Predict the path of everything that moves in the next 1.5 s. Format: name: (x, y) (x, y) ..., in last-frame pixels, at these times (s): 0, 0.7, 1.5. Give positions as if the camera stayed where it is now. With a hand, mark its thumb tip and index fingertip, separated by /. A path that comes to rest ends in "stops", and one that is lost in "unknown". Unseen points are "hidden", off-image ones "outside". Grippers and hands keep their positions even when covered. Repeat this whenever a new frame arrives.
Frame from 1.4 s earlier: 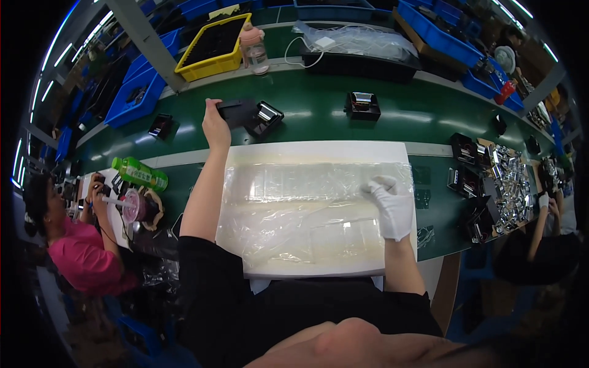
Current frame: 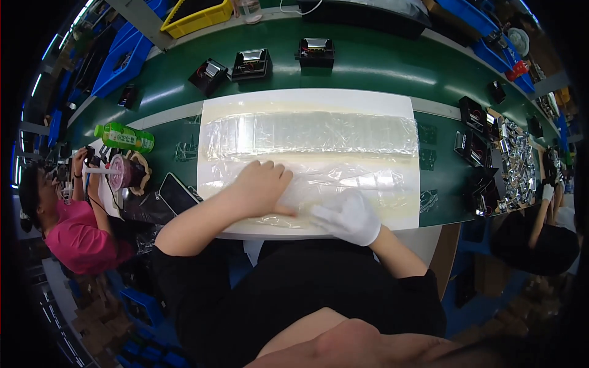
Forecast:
left hand: (291, 186)/(281, 166) (280, 212)/(294, 185) (297, 180)/(295, 170)
right hand: (321, 225)/(317, 199) (307, 217)/(307, 180) (310, 214)/(307, 186)

